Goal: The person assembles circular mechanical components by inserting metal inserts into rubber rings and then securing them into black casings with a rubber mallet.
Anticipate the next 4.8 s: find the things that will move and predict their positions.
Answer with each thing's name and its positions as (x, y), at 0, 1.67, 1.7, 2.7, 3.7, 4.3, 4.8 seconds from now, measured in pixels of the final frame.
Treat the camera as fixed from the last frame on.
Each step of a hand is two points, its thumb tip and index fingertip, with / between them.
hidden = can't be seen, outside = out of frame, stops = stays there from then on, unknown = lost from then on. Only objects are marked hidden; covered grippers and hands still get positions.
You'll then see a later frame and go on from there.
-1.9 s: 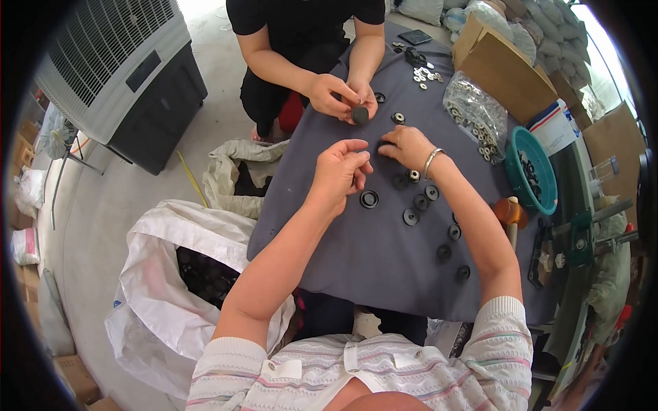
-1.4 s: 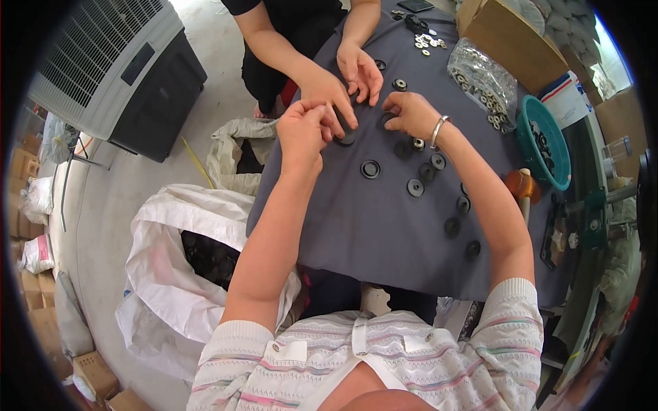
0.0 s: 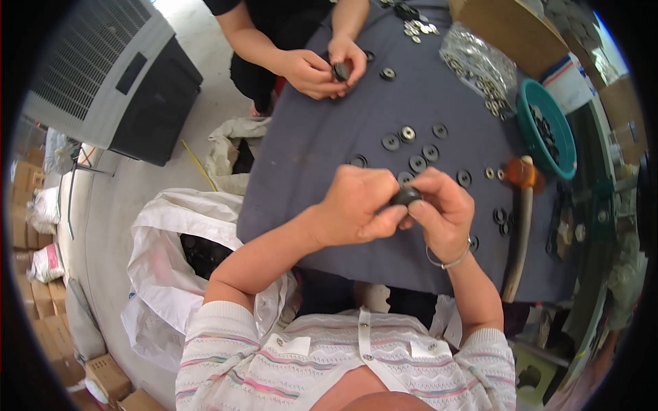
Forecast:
black round wheel casing: (407, 196) (399, 199) (399, 197) (378, 232) stops
black round wheel casing: (340, 72) (340, 72) (340, 72) (340, 72) (350, 76) (346, 108) (343, 111)
left hand: (401, 211)/(384, 202) (409, 211)/(390, 208) (408, 211)/(389, 208) (328, 104)/(332, 109) (331, 104)/(334, 106) (338, 95)/(351, 105) (335, 94)/(344, 110)
right hand: (406, 204)/(406, 189) (416, 200)/(411, 192) (416, 200)/(411, 193) (386, 225)/(380, 218) (352, 82)/(358, 60) (357, 104)/(346, 95) (357, 112)/(344, 96)

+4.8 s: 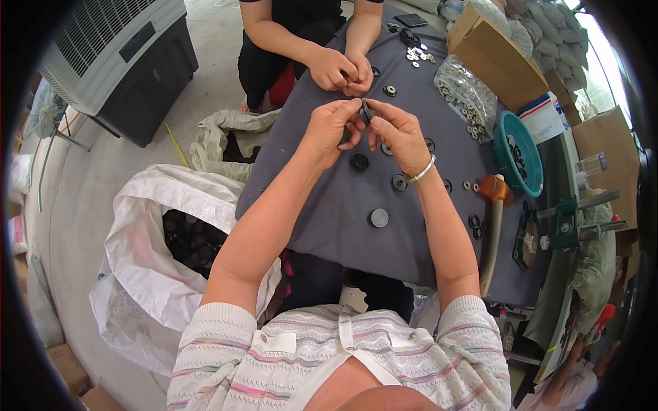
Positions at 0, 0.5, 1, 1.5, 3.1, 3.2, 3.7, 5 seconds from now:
black round wheel casing: (365, 113) (389, 123) (459, 158) (458, 158) (458, 158) (458, 158) (452, 148) (387, 126)
rubber mallet with wooden handle: (496, 189) (496, 189) (496, 189) (497, 187) (481, 162) (481, 162) (489, 164) (489, 164)
left hand: (356, 99)/(360, 114) (355, 107)/(360, 113) (360, 117)/(359, 119) (361, 114)/(359, 114) (361, 117)/(359, 115) (360, 117)/(358, 115) (378, 125)/(381, 122) (384, 121)/(383, 128)
right hand: (374, 117)/(363, 102) (388, 134)/(387, 117) (458, 163)/(463, 155) (491, 223)/(495, 226) (490, 177)/(492, 166) (486, 171)/(488, 163) (448, 160)/(451, 141) (388, 132)/(384, 121)

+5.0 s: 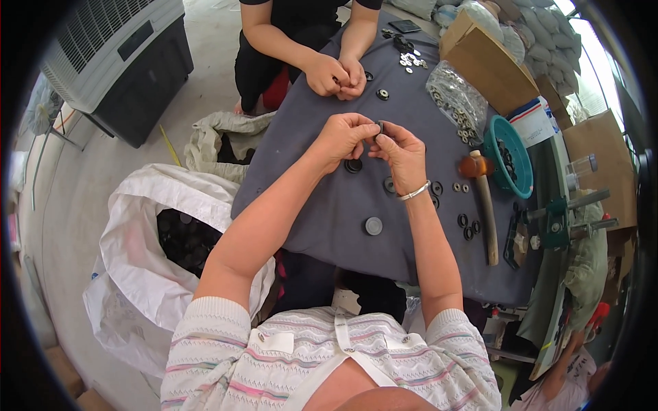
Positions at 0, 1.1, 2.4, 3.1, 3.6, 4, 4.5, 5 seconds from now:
black round wheel casing: (379, 128) (578, 309) hidden hidden hidden hidden hidden hidden
left hand: (376, 123)/(376, 130) (338, 105)/(340, 113) (329, 98)/(330, 99) (330, 98)/(330, 100) stops
right hand: (380, 134)/(376, 123) (576, 318)/(581, 310) (556, 346)/(559, 342) stops

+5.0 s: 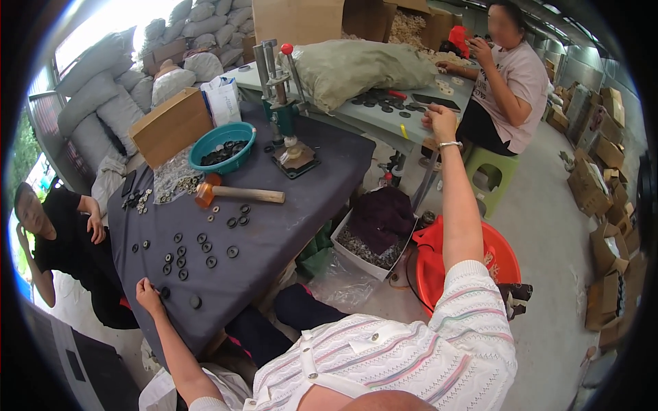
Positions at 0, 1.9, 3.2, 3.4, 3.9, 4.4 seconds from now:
right hand: (430, 110)/(426, 105) (428, 109)/(425, 104) (449, 110)/(446, 106) (441, 110)/(436, 107) (448, 110)/(446, 108) (447, 109)/(448, 104)

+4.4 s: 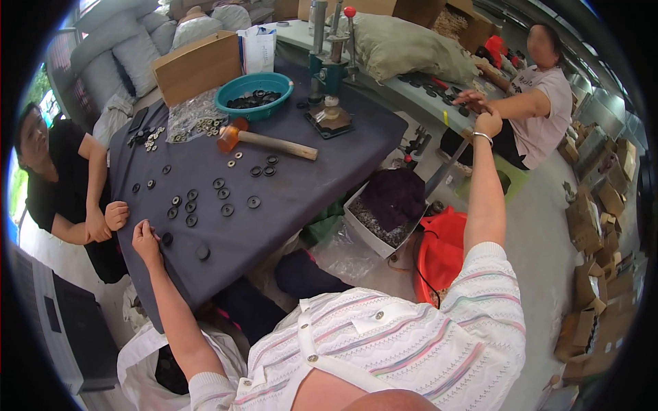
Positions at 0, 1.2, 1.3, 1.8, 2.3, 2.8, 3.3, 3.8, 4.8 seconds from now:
black hollow casing cap: hidden (164, 230) (165, 230) (159, 217) hidden hidden hidden hidden hidden
left hand: (145, 220)/(148, 219) (139, 215)/(158, 203) (138, 215)/(158, 204) (145, 211)/(160, 207) (143, 215)/(147, 224) (144, 213)/(147, 220) unknown
right hand: (483, 111)/(484, 106) (171, 237)/(155, 226) (170, 236)/(153, 225) (162, 222)/(153, 214) (175, 194)/(169, 184) (186, 199)/(177, 194) (181, 214)/(175, 207) (176, 214)/(170, 211) (200, 197)/(190, 192)

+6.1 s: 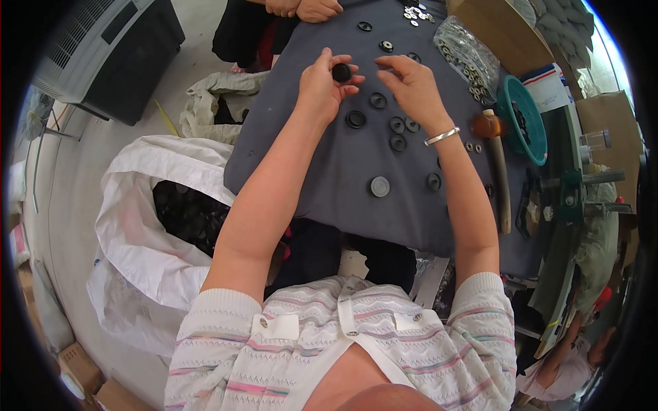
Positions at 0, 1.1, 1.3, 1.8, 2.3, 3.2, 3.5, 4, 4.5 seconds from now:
black hollow casing cap: (341, 73) (413, 92) (406, 93) stops
black ring-shaped casing: (356, 119) (356, 119) (356, 119) (356, 119) (356, 119) (358, 118) (360, 142) (378, 82) (390, 44)
right hand: (380, 74)/(378, 62) (416, 102)/(410, 84) (409, 101)/(404, 84) (404, 103)/(399, 88) (402, 103)/(405, 91) (354, 131)/(353, 111) (362, 146)/(357, 130) (365, 136)/(358, 121) (393, 51)/(388, 40)

